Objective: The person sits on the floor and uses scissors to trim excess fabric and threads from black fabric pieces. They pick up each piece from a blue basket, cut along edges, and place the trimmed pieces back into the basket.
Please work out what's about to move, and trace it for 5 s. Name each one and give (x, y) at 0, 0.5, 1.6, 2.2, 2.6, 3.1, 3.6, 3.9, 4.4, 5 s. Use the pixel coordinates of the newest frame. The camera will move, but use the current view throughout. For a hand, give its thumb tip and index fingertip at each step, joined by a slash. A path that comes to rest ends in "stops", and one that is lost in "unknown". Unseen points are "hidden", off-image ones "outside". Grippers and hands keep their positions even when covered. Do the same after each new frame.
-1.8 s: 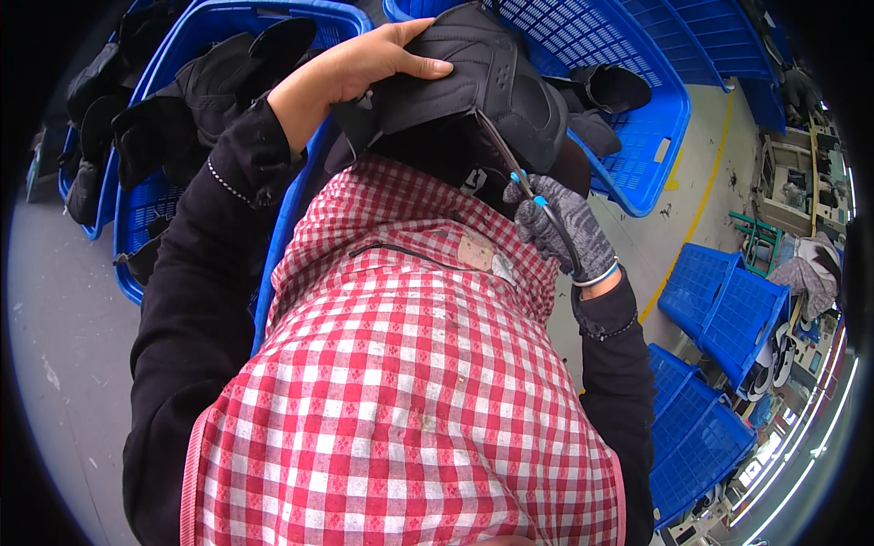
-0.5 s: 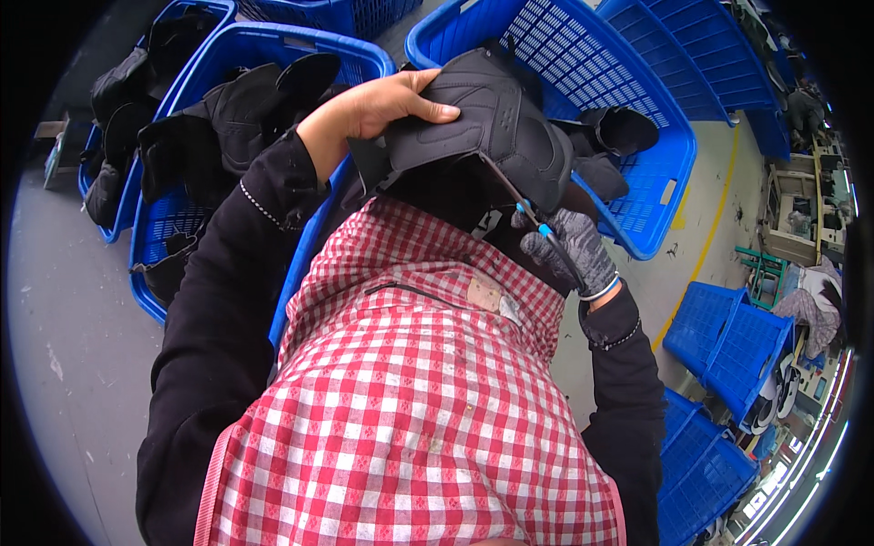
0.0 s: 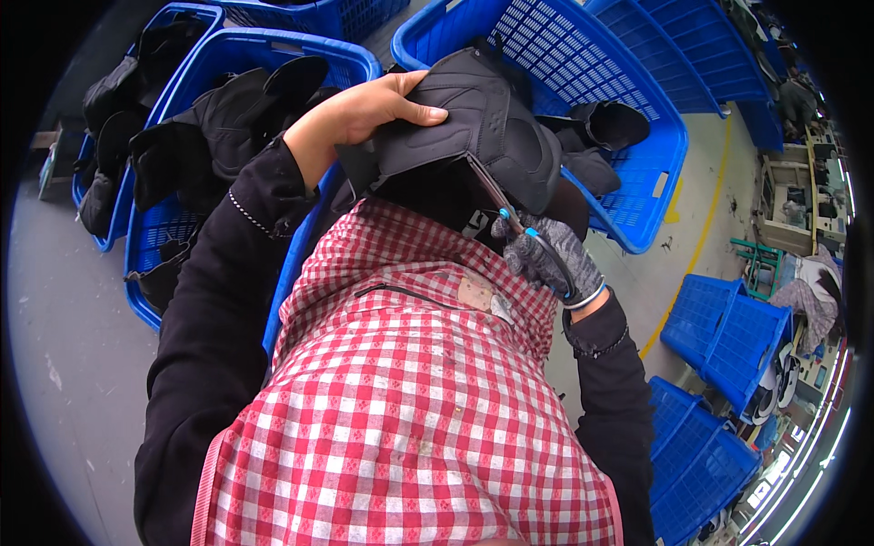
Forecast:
blue and black handled scissors: (511, 216) (524, 222) (527, 211) (528, 208) (533, 196) (522, 191) (522, 195) (519, 197) (514, 205) (558, 188)
black fabric shoe upper: (464, 126) (465, 134) (428, 101) (436, 106) (441, 108) (442, 123) (446, 127) stops
left hand: (451, 115)/(451, 90) (443, 130)/(451, 106) (421, 127)/(417, 93) (435, 134)/(428, 101) (434, 134)/(430, 105) (435, 137)/(436, 111) (445, 143)/(441, 115) (447, 145)/(443, 117) (450, 148)/(451, 123) (442, 143)/(449, 121)
right hand: (510, 232)/(496, 231) (514, 251)/(521, 217) (506, 219)/(513, 186) (513, 224)/(517, 183) (521, 214)/(527, 172) (514, 208)/(517, 171) (507, 212)/(516, 173) (502, 213)/(512, 175) (500, 214)/(506, 180) (535, 204)/(525, 180)

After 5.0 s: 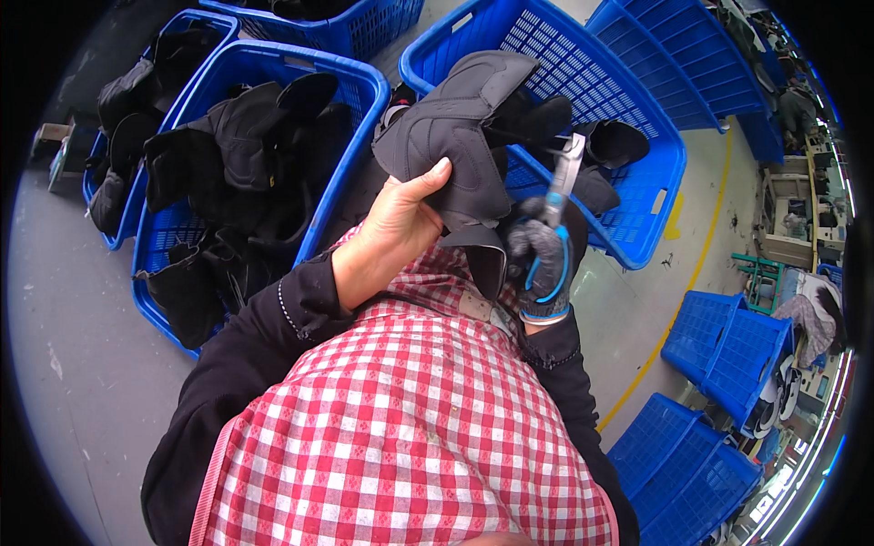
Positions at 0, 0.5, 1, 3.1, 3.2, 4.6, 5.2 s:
blue and black handled scissors: (556, 205) (575, 154) (633, 246) (552, 229) (559, 225) (608, 234) (600, 224)
black fabric shoe upper: (453, 147) (485, 164) (446, 164) (440, 201) (444, 202) (513, 257) (514, 255)
left hand: (447, 161)/(453, 140) (476, 194)/(477, 162) (395, 123)/(429, 129) (431, 273)/(457, 255) (435, 275)/(462, 261) (539, 188)/(545, 179) (542, 175)/(547, 179)
right hand: (534, 220)/(525, 197) (515, 170)/(551, 136) (606, 237)/(623, 208) (535, 228)/(541, 207) (535, 223)/(542, 202) (625, 248)/(618, 212) (617, 232)/(615, 209)

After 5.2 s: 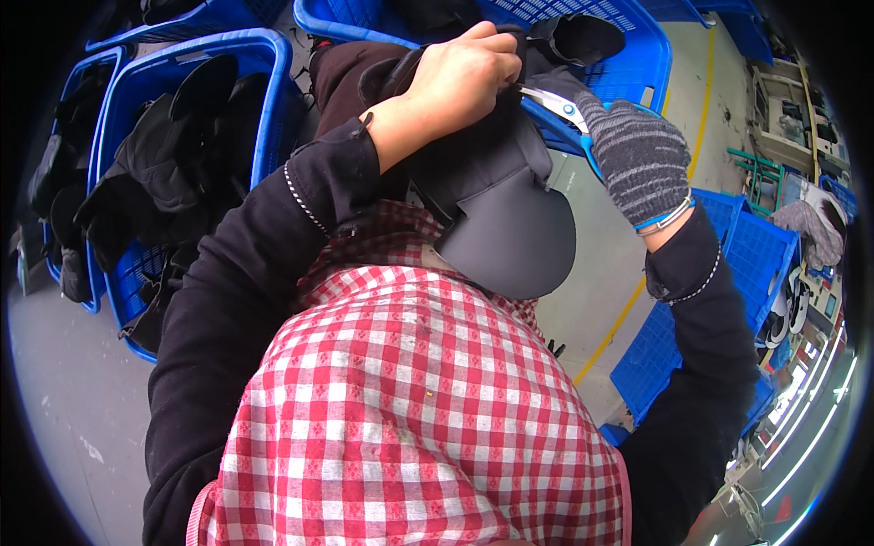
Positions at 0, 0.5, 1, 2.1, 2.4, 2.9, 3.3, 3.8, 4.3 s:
blue and black handled scissors: (579, 120) (570, 107) (578, 109) (561, 104) (570, 131) (644, 139) (545, 135) (526, 166) (548, 208)
black fabric shoe upper: (485, 171) (487, 169) (479, 152) (485, 141) (479, 140) outside (474, 69) (460, 102) (482, 125)
left hand: (498, 76)/(504, 78) (498, 73)/(501, 70) (495, 53)/(497, 45) (467, 20)/(465, 31) (354, 78)/(397, 39) (479, 66)/(474, 37) (522, 213)/(538, 200) (445, 172)/(445, 166) (477, 183)/(479, 175)
right hand: (601, 127)/(594, 102) (586, 112)/(574, 84) (587, 123)/(585, 96) (571, 116)/(574, 91) (550, 144)/(557, 124) (629, 145)/(610, 115) (514, 156)/(512, 136) (483, 184)/(499, 156) (556, 221)/(556, 192)

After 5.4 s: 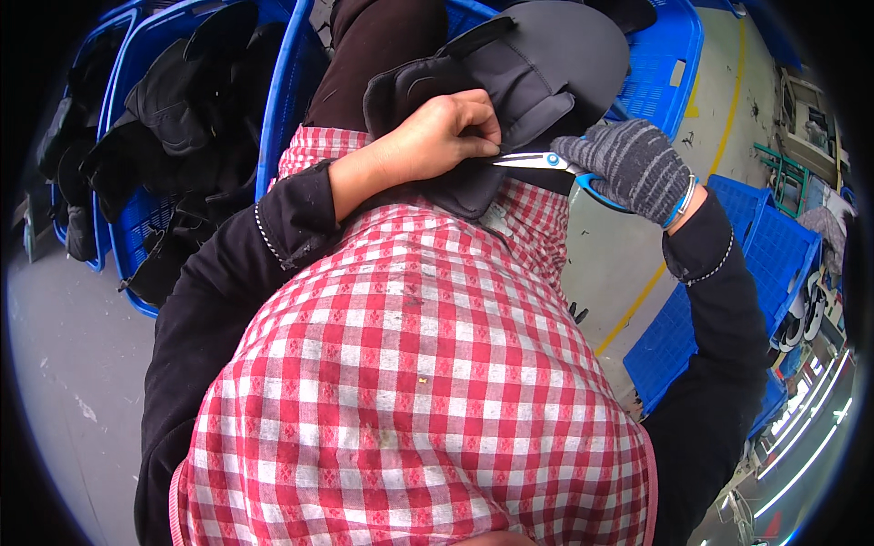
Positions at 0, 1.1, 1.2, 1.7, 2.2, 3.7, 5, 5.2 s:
blue and black handled scissors: hidden (649, 125) (627, 109) (638, 83) (602, 52) (594, 87) (625, 38) (607, 29)
black fabric shoe upper: (505, 96) (481, 87) (456, 61) (203, 199) (235, 55) (193, 102) stops
black fabric shoe upper: (604, 32) (604, 32) (604, 32) (604, 32) (580, 37) (514, 54) (505, 23) (496, 14)
left hand: (491, 149)/(488, 142) (463, 186)/(467, 155) (458, 157)/(453, 135) (207, 218)/(190, 214) (206, 88)/(185, 89) (419, 19)/outside (512, 52)/(542, 18) (529, 57)/(551, 23)

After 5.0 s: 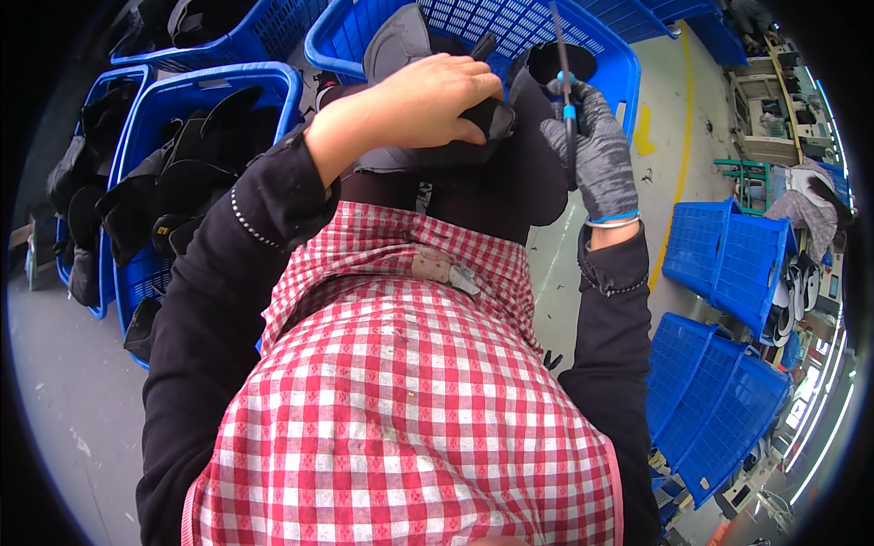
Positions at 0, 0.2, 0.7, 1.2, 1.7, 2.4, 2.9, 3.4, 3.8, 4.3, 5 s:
blue and black handled scissors: (567, 98) (551, 93) (590, 108) (553, 110) (569, 151) (514, 214) (517, 208) (525, 206) (522, 211) (526, 232) (602, 223)
black fabric shoe upper: (457, 123) (457, 121) (456, 158) (448, 165) (443, 175) (462, 168) (466, 168) (469, 167) (470, 171) (466, 181) (474, 183)
left hand: (473, 129)/(496, 94) (487, 131)/(504, 97) (494, 114)/(494, 89) (491, 104)/(497, 95) (490, 148)/(498, 115) (502, 121)/(500, 116) (508, 129)/(505, 121) (516, 134)/(513, 125) (512, 142)/(509, 129) (504, 168)/(504, 148) (495, 192)/(466, 156)
right hand: (543, 120)/(555, 85) (556, 120)/(565, 85) (550, 110)/(570, 94) (508, 121)/(535, 91) (535, 156)/(537, 125) (492, 225)/(492, 205) (488, 221)/(496, 200) (493, 215)/(504, 197) (491, 223)/(499, 207) (508, 240)/(502, 223) (592, 217)/(562, 210)

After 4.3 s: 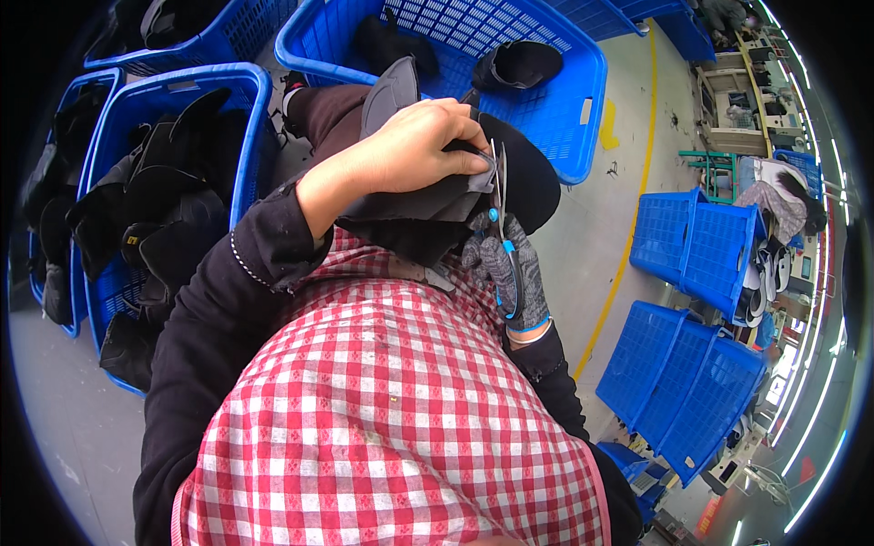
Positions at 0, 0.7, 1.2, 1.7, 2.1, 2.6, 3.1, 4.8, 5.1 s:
blue and black handled scissors: (500, 228) (574, 217) (488, 208) (466, 210) (456, 206) (457, 206) (461, 198) (465, 190) (461, 185)
black fabric shoe upper: (440, 180) (446, 181) (386, 149) (376, 141) stops
left hand: (478, 166)/(478, 146) (470, 190)/(441, 155) (400, 150)/(414, 93) (404, 151)/(395, 53) (409, 153)/(401, 56) unknown
right hand: (483, 237)/(476, 220) (565, 211)/(535, 206) (487, 196)/(461, 197) (455, 211)/(441, 206) (438, 219)/(431, 200) (445, 220)/(432, 200) (444, 217)/(439, 197) (438, 200)/(447, 171) (436, 200)/(442, 171)

